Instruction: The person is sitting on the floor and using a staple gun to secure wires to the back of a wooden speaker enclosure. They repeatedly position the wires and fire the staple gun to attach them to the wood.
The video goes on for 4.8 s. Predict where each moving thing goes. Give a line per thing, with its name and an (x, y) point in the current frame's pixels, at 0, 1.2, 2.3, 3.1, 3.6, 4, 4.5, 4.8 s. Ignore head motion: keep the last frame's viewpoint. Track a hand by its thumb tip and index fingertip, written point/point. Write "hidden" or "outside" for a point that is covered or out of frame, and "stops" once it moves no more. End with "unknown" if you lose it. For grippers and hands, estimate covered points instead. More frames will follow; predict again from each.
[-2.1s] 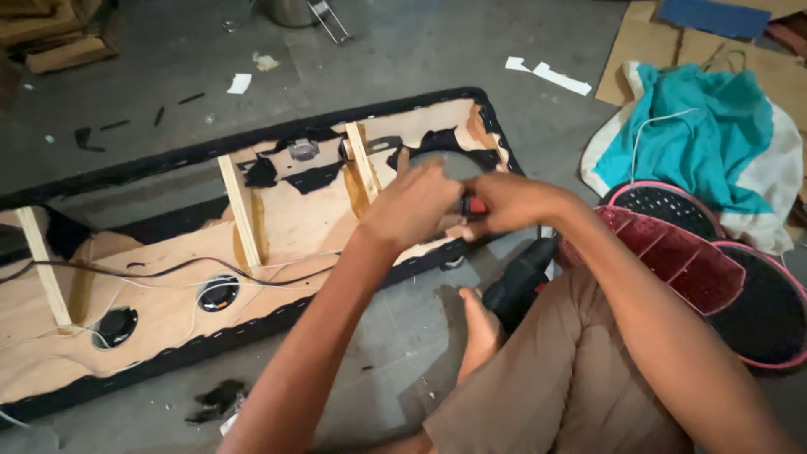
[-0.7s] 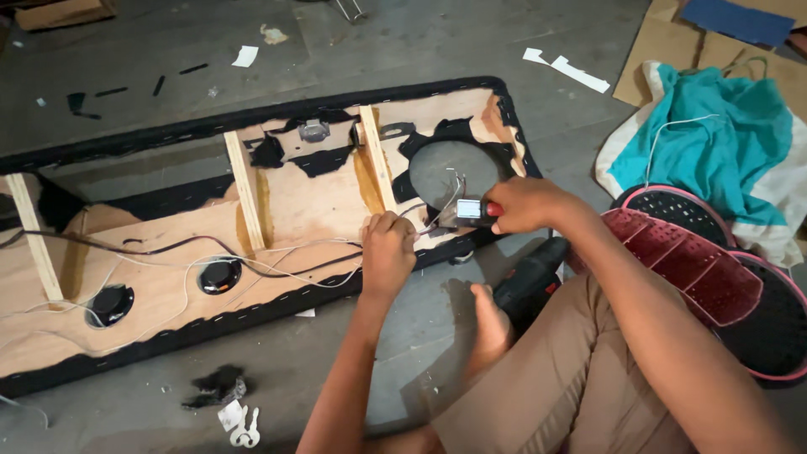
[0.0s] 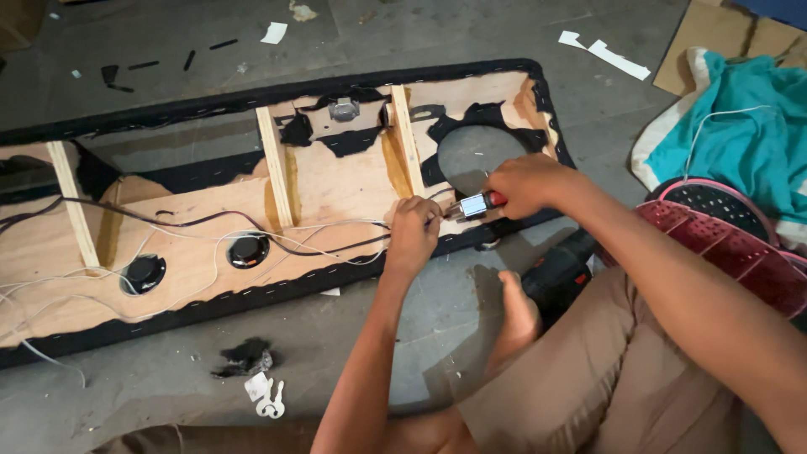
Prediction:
silver staple gun with red handle: (475, 206) (468, 194) (479, 200) (476, 200) (382, 325) (381, 338) (380, 330) (380, 330)
bunch of black and white wires: (285, 240) (287, 240) (285, 245) (276, 244) stops
left hand: (438, 220)/(438, 215) (437, 217)/(438, 213) (370, 252)/(358, 221) (382, 246)/(385, 235) (333, 215)/(329, 207) (357, 223)/(355, 219) (371, 241)/(372, 235) (369, 240)/(370, 233)
right hand: (494, 221)/(502, 203) (491, 207)/(496, 191) (506, 209)/(492, 201) (505, 202)/(489, 198) (414, 337)/(402, 304) (396, 353)/(382, 317) (399, 237)/(392, 229) (411, 220)/(405, 216)

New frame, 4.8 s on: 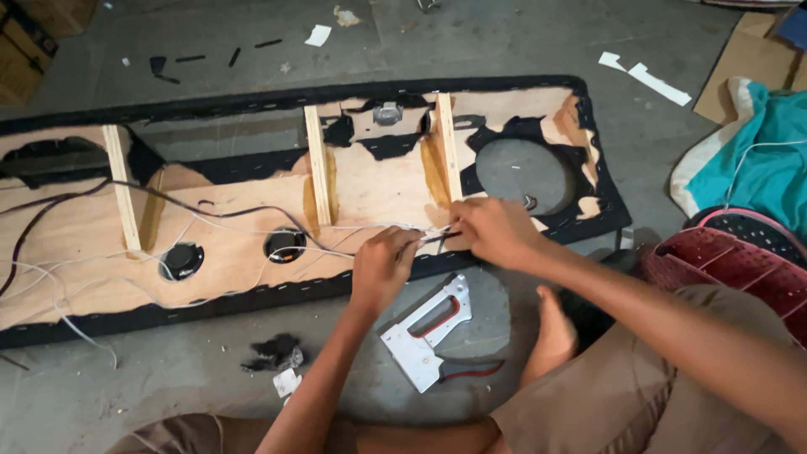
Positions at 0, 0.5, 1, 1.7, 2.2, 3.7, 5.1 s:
silver staple gun with red handle: (429, 335) (429, 335) (429, 335) (429, 335) (429, 335) (412, 339) (473, 226)
left hand: (419, 244)/(420, 237) (413, 247)/(418, 240) (403, 241)/(414, 233) (421, 241)/(423, 239) (423, 237)/(424, 234) (421, 240)/(421, 236) (427, 238)/(428, 237)
right hand: (462, 226)/(456, 222) (479, 224)/(475, 219) (476, 225)/(472, 217) (463, 231)/(453, 221) (466, 218)/(456, 205) (441, 385)/(409, 315) (509, 235)/(485, 216)

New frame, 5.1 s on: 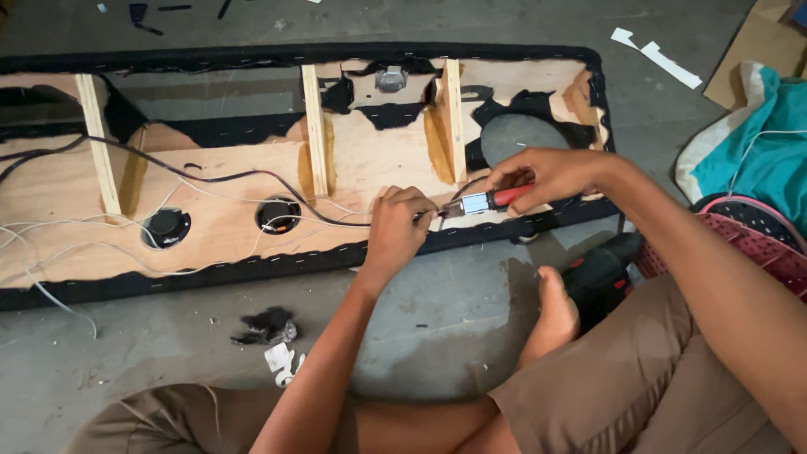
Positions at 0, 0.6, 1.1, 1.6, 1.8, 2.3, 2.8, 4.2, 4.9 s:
silver staple gun with red handle: (479, 203) (476, 196) (475, 196) (475, 194) (475, 194) (471, 189) (466, 257) (449, 295) (447, 298)
left hand: (432, 213)/(433, 212) (436, 217)/(438, 212) (434, 216)/(439, 212) (434, 214)/(440, 211) (433, 213)/(439, 210) (433, 214)/(440, 210) (434, 214)/(436, 207) (385, 221)/(389, 204) (397, 220)/(394, 216)
right hand: (516, 213)/(491, 194) (503, 215)/(485, 197) (504, 213)/(490, 198) (490, 217)/(494, 197) (489, 217)/(489, 196) (487, 210)/(488, 182) (500, 278)/(491, 249) (462, 241)/(458, 226) (478, 343)/(440, 275)

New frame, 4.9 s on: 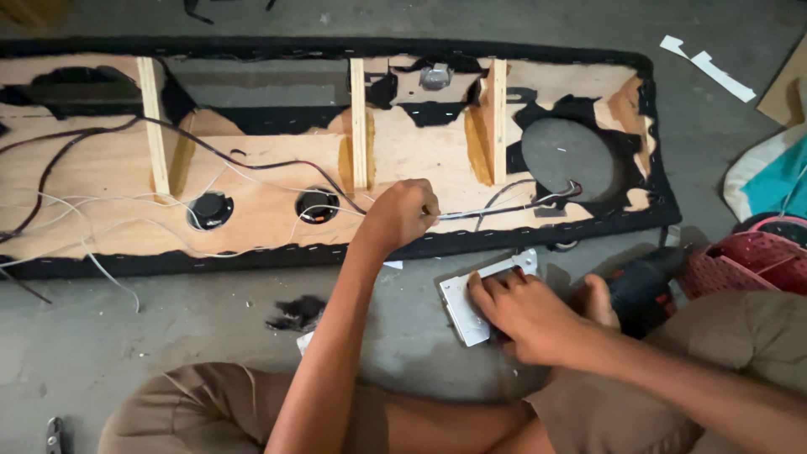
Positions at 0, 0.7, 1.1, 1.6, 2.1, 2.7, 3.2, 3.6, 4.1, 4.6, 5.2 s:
silver staple gun with red handle: (482, 300) (478, 205) (463, 201) (458, 198) (461, 195) (514, 303) (511, 331) (479, 224) (433, 212) stops
bunch of black and white wires: (358, 206) (352, 202) (357, 200) (357, 201) (355, 199) (363, 195) (374, 192) (368, 200) stops
left hand: (432, 221)/(430, 217) (417, 215)/(422, 210) (417, 211)/(423, 209) (414, 209)/(421, 208) (414, 210)/(423, 206) (398, 218)/(406, 210) (405, 220)/(403, 215) (396, 227)/(398, 226) stops
right hand: (511, 346)/(475, 277) (502, 230)/(484, 201) (495, 224)/(479, 204) (479, 226)/(495, 206) (476, 220)/(485, 195) (540, 321)/(520, 297) (542, 339)/(531, 325) (512, 247)/(521, 231) (469, 224)/(472, 210) (459, 226)/(468, 209) (456, 232)/(463, 200)

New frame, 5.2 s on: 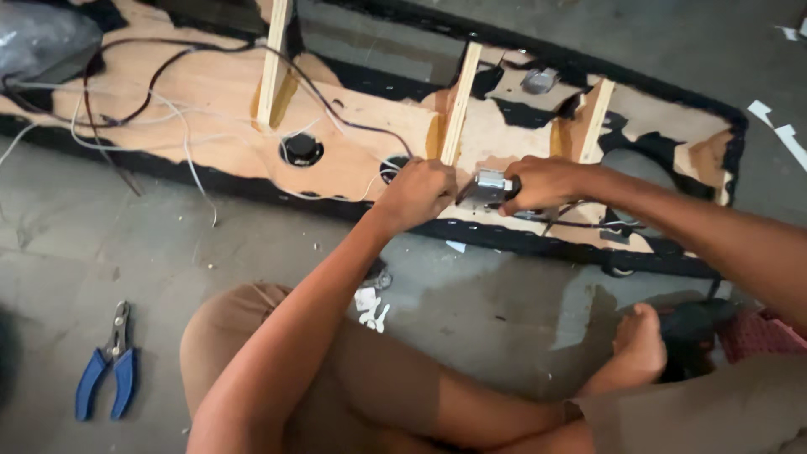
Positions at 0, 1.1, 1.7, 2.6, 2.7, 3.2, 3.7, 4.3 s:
silver staple gun with red handle: (490, 187) (516, 303) stops
wooden speaker enclosure with black fabric edges: (368, 96) (368, 96) (368, 96) (414, 102) (417, 101) stops
bunch of black and white wires: (416, 172) (422, 173) (430, 172) (481, 170) (481, 170) (490, 175) (492, 172) (502, 166)
left hand: (449, 200)/(450, 200) (459, 201)/(459, 195) (439, 167)/(438, 159) (370, 145)/(356, 136) (372, 146)/(360, 143) (437, 155)/(428, 136) (460, 163)/(467, 156) (458, 156)/(460, 150)
right hand: (503, 215)/(512, 188) (507, 355)/(509, 295) (573, 265)/(590, 230) (600, 236)/(627, 205) (608, 228)/(628, 206) (629, 199)/(638, 200) (520, 189)/(522, 175) (523, 177)/(535, 174)

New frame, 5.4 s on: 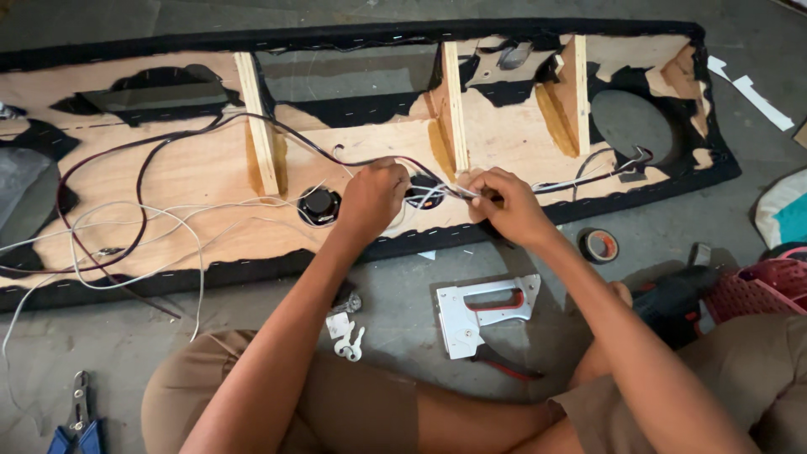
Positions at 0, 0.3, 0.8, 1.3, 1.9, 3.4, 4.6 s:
silver staple gun with red handle: (483, 318) (483, 318) (483, 318) (483, 318) (483, 318) (488, 313) (479, 202)
bunch of black and white wires: (451, 189) (454, 203) (454, 209) (450, 212) (449, 213) stops
left hand: (406, 181)/(404, 184) (399, 167)/(395, 152) (407, 190)/(396, 191) (410, 192)/(406, 195) (445, 201)/(433, 196) (429, 215)/(439, 212) (431, 216)/(438, 213)
right hand: (475, 202)/(474, 194) (487, 214)/(478, 208) (487, 218)/(477, 212) (461, 207)/(458, 200) (469, 218)/(460, 210) (492, 368)/(469, 280) (510, 225)/(501, 206)

